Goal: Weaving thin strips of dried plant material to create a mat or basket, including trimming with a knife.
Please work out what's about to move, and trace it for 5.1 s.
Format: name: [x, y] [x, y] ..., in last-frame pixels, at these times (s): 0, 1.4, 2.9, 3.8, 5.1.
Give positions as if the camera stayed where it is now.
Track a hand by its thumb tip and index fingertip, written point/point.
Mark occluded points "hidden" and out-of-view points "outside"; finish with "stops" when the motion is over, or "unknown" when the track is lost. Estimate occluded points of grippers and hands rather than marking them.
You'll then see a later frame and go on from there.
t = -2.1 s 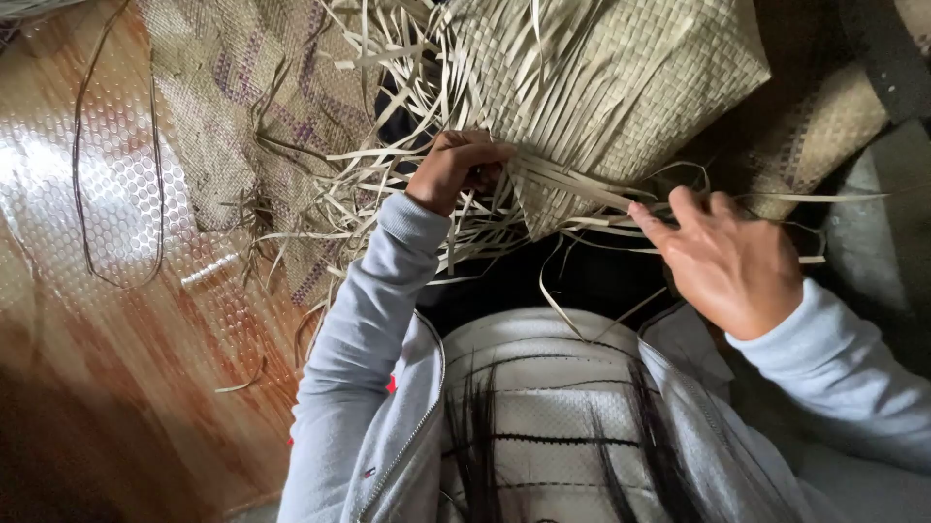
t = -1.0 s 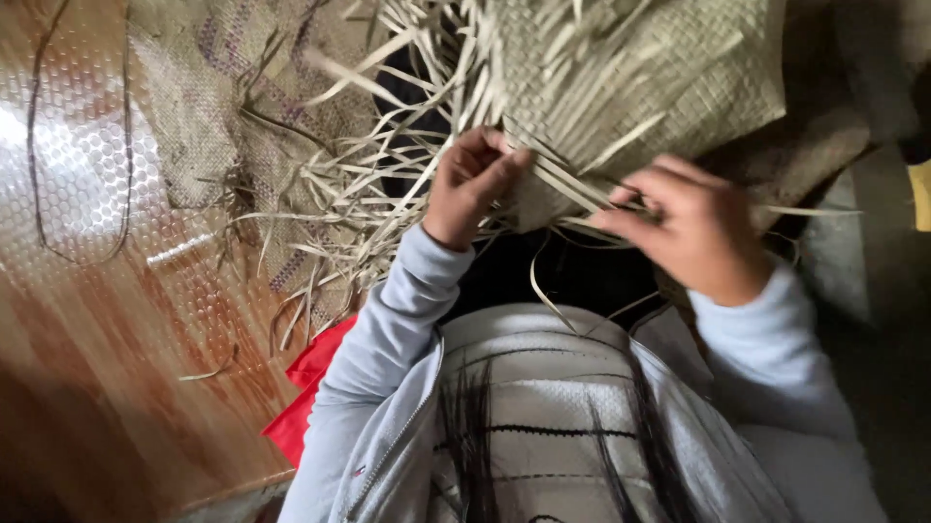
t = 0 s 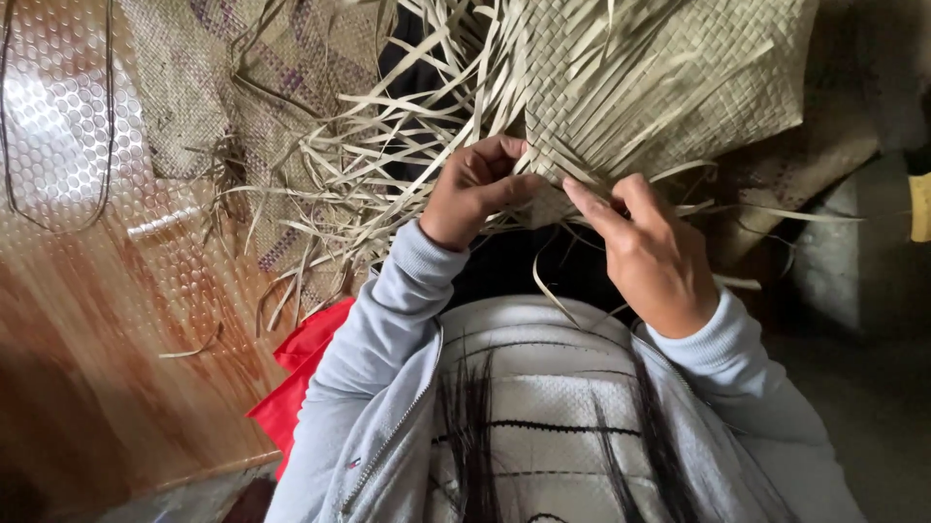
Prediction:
partly woven straw basket: [647, 87] [648, 99] [644, 100] [643, 105] [664, 71]
left hand: [528, 188]/[531, 157] [542, 176]/[529, 168] [545, 192]/[529, 172] [534, 179]/[532, 173] [442, 293]/[520, 302]
right hand: [614, 213]/[571, 181] [583, 202]/[555, 185] [573, 196]/[553, 186] [575, 192]/[551, 186] [853, 99]/[874, 73]

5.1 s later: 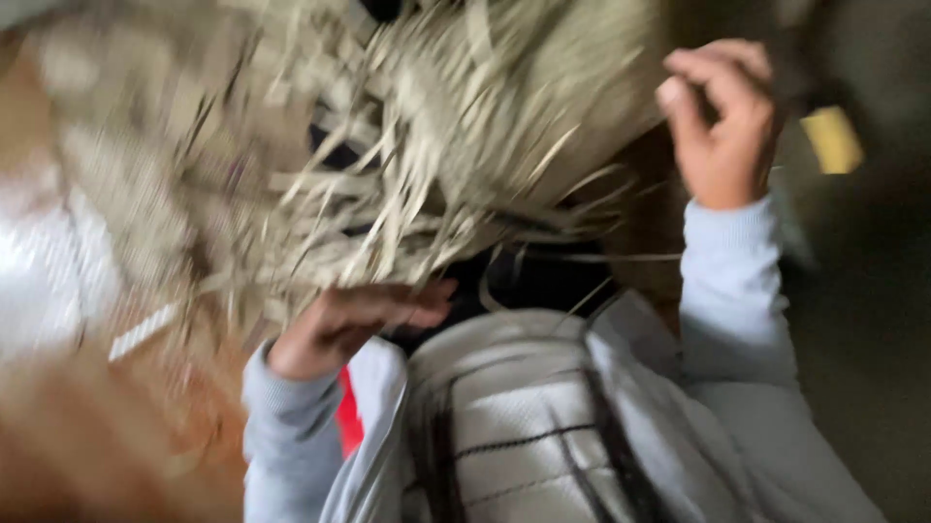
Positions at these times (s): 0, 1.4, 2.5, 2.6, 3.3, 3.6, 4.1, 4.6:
partly woven straw basket: [516, 102] [494, 72] [496, 73] [498, 71] [490, 81] [515, 93] stops
yellow-handled knife: [815, 94] [815, 94] [815, 94] [815, 94] [815, 94] [815, 94] [793, 32] [461, 200]
left hand: [371, 332]/[433, 322] [423, 206]/[426, 193] [449, 211]/[459, 203] [450, 210]/[458, 202] [500, 243]/[497, 232] [502, 259]/[508, 244] [505, 281]/[506, 267] [518, 262]/[515, 251]
right hand: [666, 87]/[671, 65] [469, 100]/[460, 106] [457, 210]/[474, 206] [465, 213]/[481, 208] [627, 224]/[635, 220] [793, 56]/[821, 36] [826, 41]/[829, 36] [544, 198]/[534, 206]

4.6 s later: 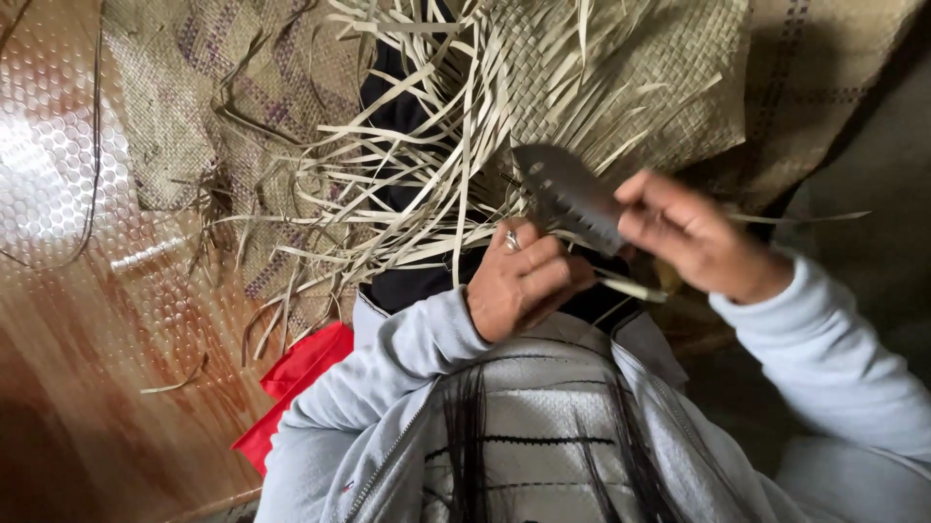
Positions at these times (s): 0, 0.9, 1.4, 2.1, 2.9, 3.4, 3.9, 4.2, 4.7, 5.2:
partly woven straw basket: [611, 87] [611, 87] [611, 87] [611, 87] [611, 87] [611, 87] [611, 87] [614, 109] [618, 118] [621, 123]
yellow-handled knife: [596, 215] [602, 226] [611, 231] [592, 245] [838, 127] [825, 162] stops
left hand: [586, 280]/[585, 268] [574, 253]/[565, 248] [564, 259]/[556, 260] [544, 218]/[541, 224] [473, 240]/[476, 243] [475, 209]/[479, 200] [493, 183]/[492, 183] [504, 190]/[507, 186] [506, 182]/[508, 179] [507, 176]/[511, 170]
right hand: [628, 223]/[615, 227] [596, 264]/[615, 263] [603, 264]/[625, 269] [592, 277]/[599, 290] [764, 156]/[808, 151] [829, 127]/[874, 96] [552, 221]/[562, 200] [556, 214]/[547, 192] stops

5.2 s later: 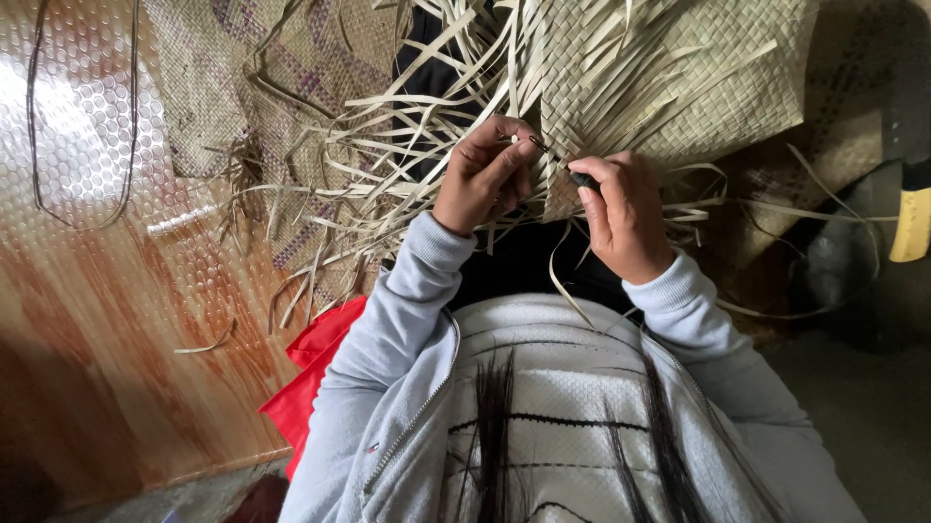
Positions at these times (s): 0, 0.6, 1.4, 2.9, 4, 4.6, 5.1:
partly woven straw basket: [662, 87] [661, 86] [665, 90] [656, 97] [635, 113] [649, 114] [644, 112]
left hand: [528, 144]/[534, 137] [534, 146]/[534, 131] [558, 156]/[552, 157] [576, 183]/[528, 201] [518, 143]/[509, 163] [525, 132]/[522, 153] [535, 172]/[513, 144]
right hand: [582, 186]/[568, 159] [582, 185]/[568, 158] [581, 186]/[585, 166] [581, 207]/[571, 195] [655, 253]/[627, 201] [702, 255]/[652, 205] [667, 270]/[626, 219]

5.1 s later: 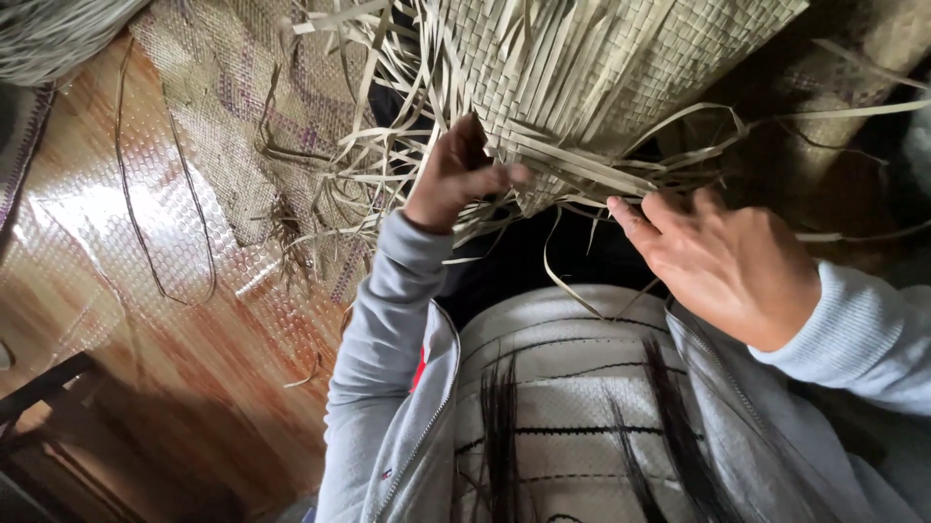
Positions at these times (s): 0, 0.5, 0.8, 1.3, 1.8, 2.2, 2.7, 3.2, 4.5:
partly woven straw basket: [596, 76] [606, 78] [587, 82] [591, 89] [580, 88] [581, 85] [589, 74] [607, 49] [607, 49]
small black-handled weaving hook: hidden hidden hidden [739, 149] [671, 188] [684, 160] [705, 179] [843, 133] outside
left hand: [507, 170]/[482, 148] [509, 159]/[500, 148] [482, 141]/[487, 151] [487, 143]/[492, 147] [489, 137]/[478, 150] [481, 139]/[479, 153] [571, 190]/[566, 173] [564, 160]/[560, 85] [609, 169]/[608, 178]
right hand: [683, 230]/[618, 188] [704, 228]/[654, 181] [727, 216]/[664, 207] [671, 162]/[697, 158] [633, 219]/[655, 211] [646, 175]/[647, 168] [664, 211]/[657, 201] [769, 163]/[768, 153] outside

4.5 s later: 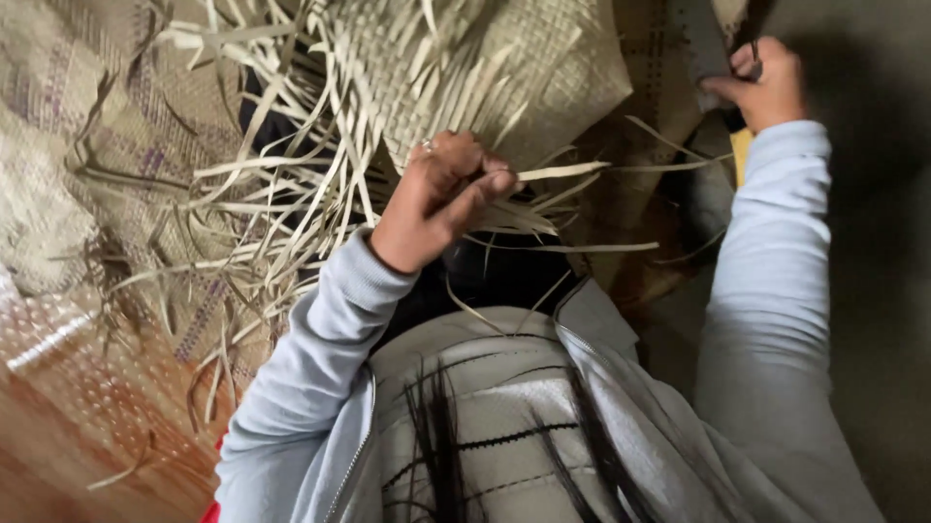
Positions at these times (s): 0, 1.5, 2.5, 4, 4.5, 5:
yellow-handled knife: [719, 80] [556, 184] [726, 37] hidden [721, 103] [762, 69]
small black-handled weaving hook: [755, 61] [598, 172] hidden hidden hidden hidden
left hand: [503, 182]/[502, 189] [534, 207]/[517, 202] [545, 339]/[575, 331] unknown
right hand: [711, 84]/[737, 73] [556, 209]/[578, 204] [734, 41]/[750, 70] unknown

